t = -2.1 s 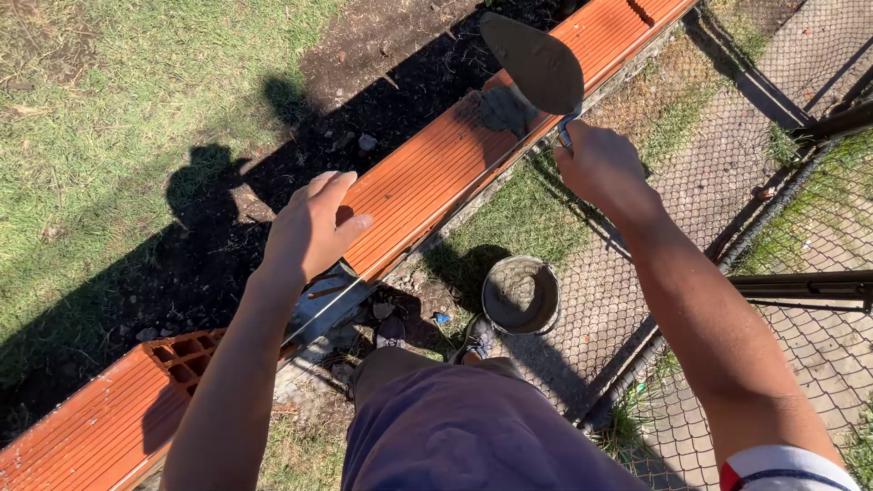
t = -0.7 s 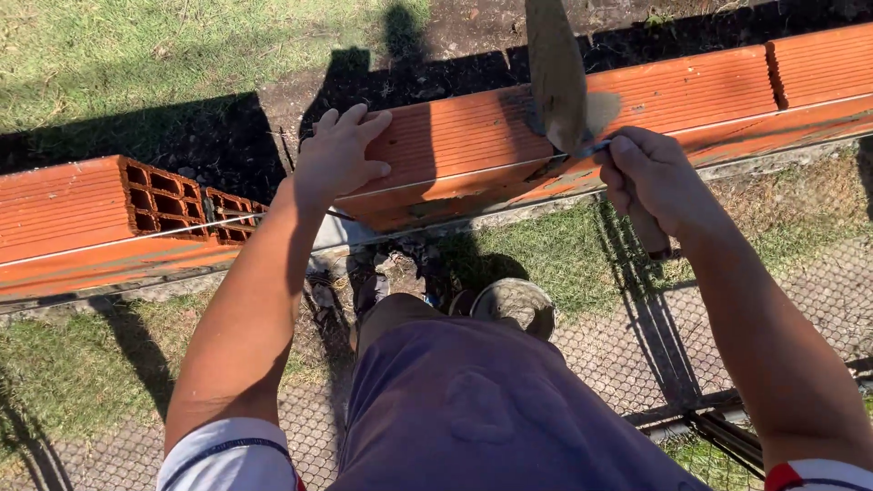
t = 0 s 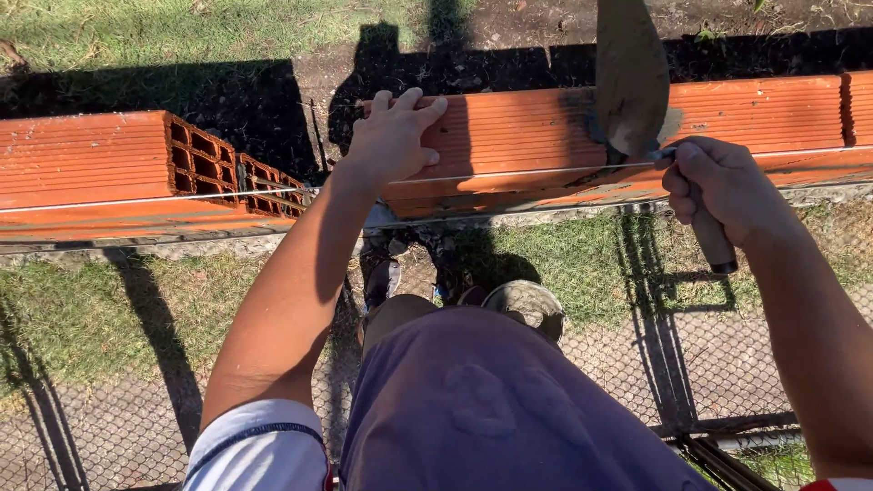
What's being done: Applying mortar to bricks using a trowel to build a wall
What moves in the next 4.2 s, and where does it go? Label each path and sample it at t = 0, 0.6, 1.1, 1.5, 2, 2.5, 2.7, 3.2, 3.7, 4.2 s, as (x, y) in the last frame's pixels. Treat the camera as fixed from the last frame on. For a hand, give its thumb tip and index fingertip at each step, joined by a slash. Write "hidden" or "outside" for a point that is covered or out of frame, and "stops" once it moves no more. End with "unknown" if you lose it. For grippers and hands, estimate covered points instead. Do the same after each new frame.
metal trowel with wooden handle: (638, 112) (629, 108) (665, 92) (713, 113) (664, 119) outside (842, 179) (615, 156) (594, 110) (592, 89)
left hand: (438, 159)/(443, 100) (438, 156)/(443, 96) (437, 156)/(442, 98) (435, 156)/(442, 96) (435, 161)/(441, 101) (430, 157)/(440, 106) (437, 154)/(453, 96) (461, 148)/(494, 110) stops
right hand: (681, 149)/(668, 167) (676, 149)/(662, 166) (713, 131)/(696, 155) (775, 132)/(811, 132) (736, 121)/(761, 104) outside (837, 242)/(818, 253) (609, 224)/(592, 228) (588, 170)/(570, 179) (581, 157)/(563, 164)

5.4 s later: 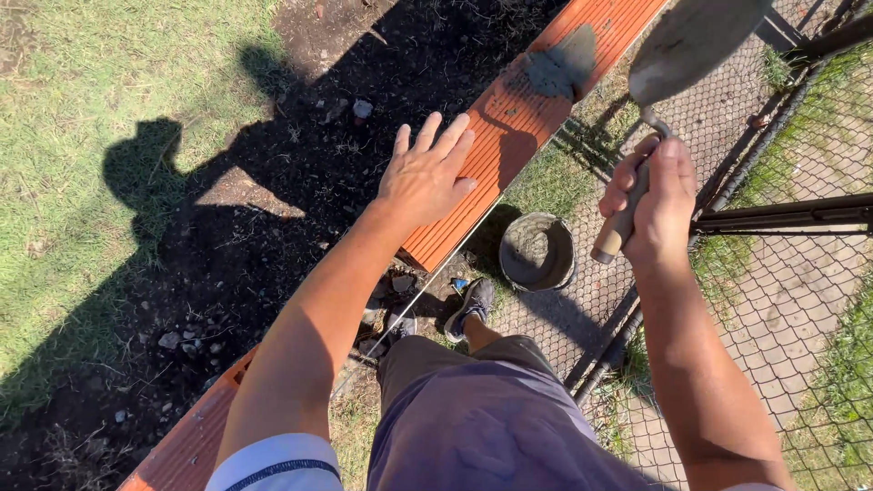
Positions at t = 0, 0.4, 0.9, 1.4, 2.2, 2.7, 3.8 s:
metal trowel with wooden handle: (671, 65) (670, 15) (536, 63) (569, 44) (575, 100) (692, 93) (467, 300)
left hand: (475, 186)/(473, 137) (500, 187)/(490, 139) (500, 187)/(492, 135) (502, 186)/(492, 137) (502, 188)/(492, 137) (501, 190)/(493, 138) (496, 185)/(495, 133)
right hand: (663, 142)/(636, 147) (671, 80)/(644, 90) (583, 99)/(564, 114) (594, 99)/(572, 116) (607, 154)/(590, 165) (688, 163)/(661, 163) (484, 316)/(476, 317)

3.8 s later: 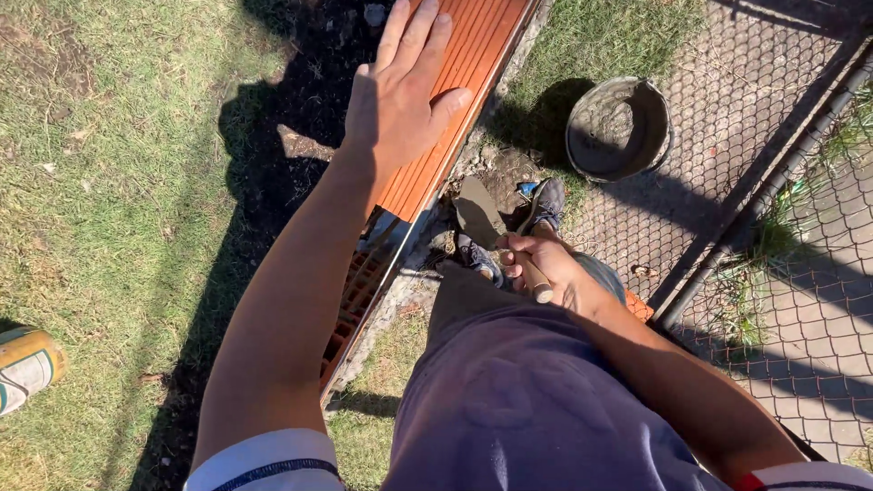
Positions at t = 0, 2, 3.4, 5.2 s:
metal trowel with wooden handle: (488, 225) (446, 269) (552, 178) (638, 151)
left hand: (466, 88)/(445, 15) (472, 84)/(447, 28) (455, 101)/(444, 34) unknown
right hand: (511, 240)/(502, 242) (446, 288)/(447, 290) (559, 106)/(549, 130) (642, 174)/(641, 187)

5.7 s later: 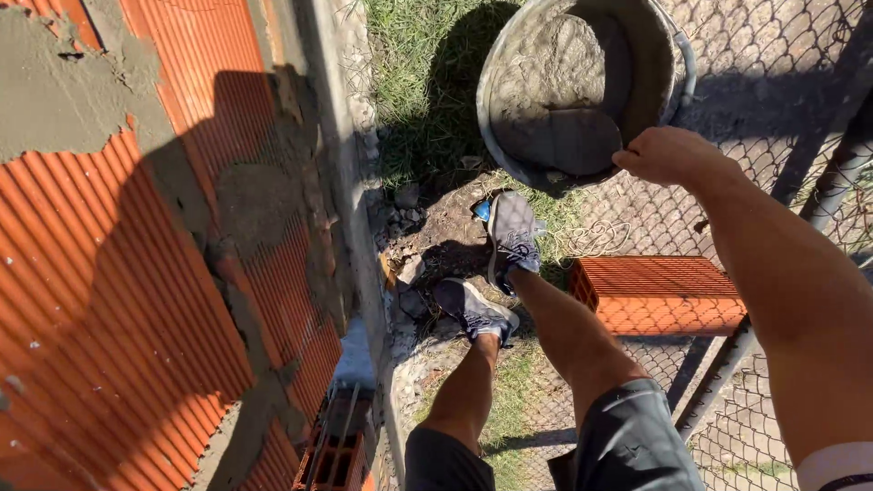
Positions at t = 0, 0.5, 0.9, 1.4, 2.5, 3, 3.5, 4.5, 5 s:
metal trowel with wooden handle: (576, 142) (626, 181) (720, 219) outside hidden hidden hidden hidden hidden
right hand: (617, 160)/(631, 170) (673, 222)/(700, 256) (809, 266)/(845, 315) unknown

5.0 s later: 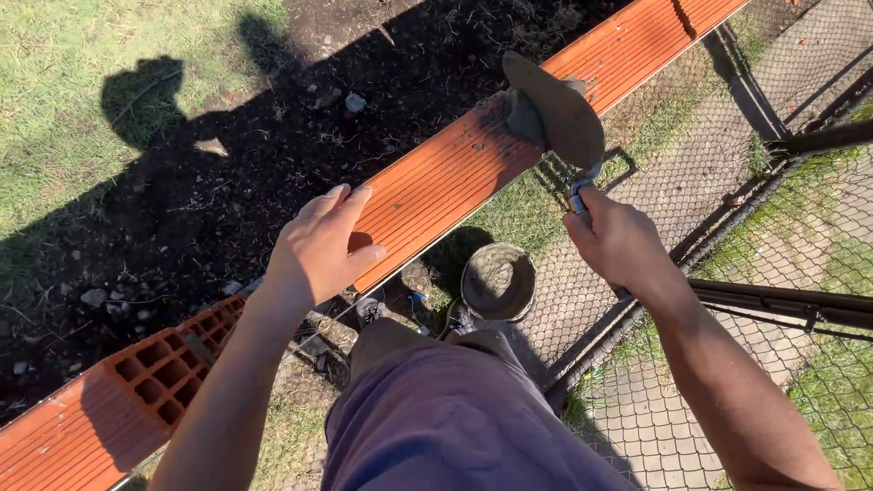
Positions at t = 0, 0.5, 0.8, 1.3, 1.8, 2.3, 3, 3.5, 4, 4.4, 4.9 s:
metal trowel with wooden handle: (569, 130) (564, 136) (572, 131) (570, 129) (620, 105) (668, 51) (527, 62) (547, 142) (566, 217) (553, 207) (550, 206)
left hand: (376, 250)/(364, 189) (375, 249)/(366, 192) (377, 243)/(365, 189) (380, 241)/(369, 190) (381, 246)/(368, 190) (410, 316)/(402, 284) (425, 261)/(409, 236) (402, 222)/(411, 194) (518, 132)/(548, 101) (508, 128)/(564, 113) (540, 125)/(587, 73)
right hand: (565, 214)/(574, 200) (545, 235)/(563, 214) (549, 237)/(565, 216) (553, 225)/(570, 208) (587, 220)/(597, 190) (709, 140)/(711, 104) (597, 73)/(584, 67) unknown

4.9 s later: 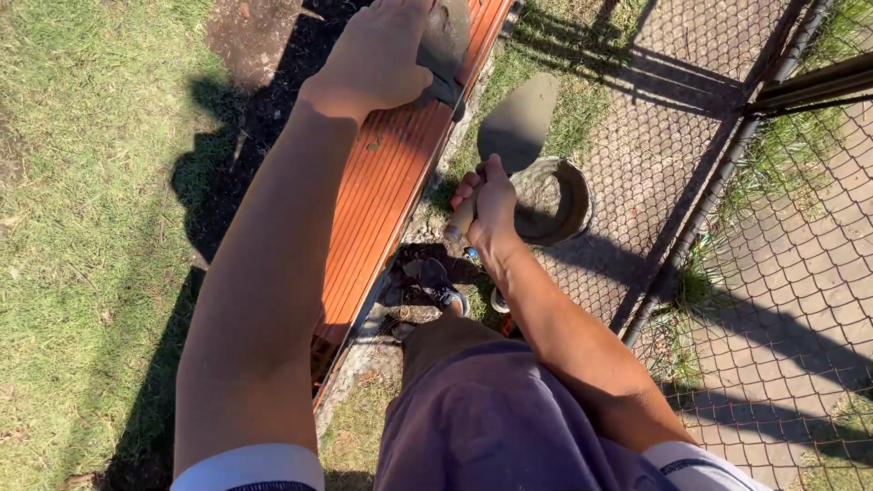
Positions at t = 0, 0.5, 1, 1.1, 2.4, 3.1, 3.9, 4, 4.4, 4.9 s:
metal trowel with wooden handle: (513, 136) (493, 129) (491, 125) (486, 128) (521, 121) outside outside outside outside (473, 18)
left hand: (428, 75)/outside (423, 91)/outside (412, 84)/outside (409, 79)/outside (418, 68)/outside (480, 66)/outside (442, 58)/outside (428, 60)/outside (345, 84)/outside (287, 126)/(265, 38)
right hand: (492, 156)/(481, 172) (482, 152)/(473, 170) (475, 157)/(467, 175) (473, 158)/(467, 178) (516, 140)/(508, 156) outside/(563, 7) (579, 24)/(562, 48) (591, 44)/(575, 65) outside/(614, 17) (548, 47)/(580, 63)

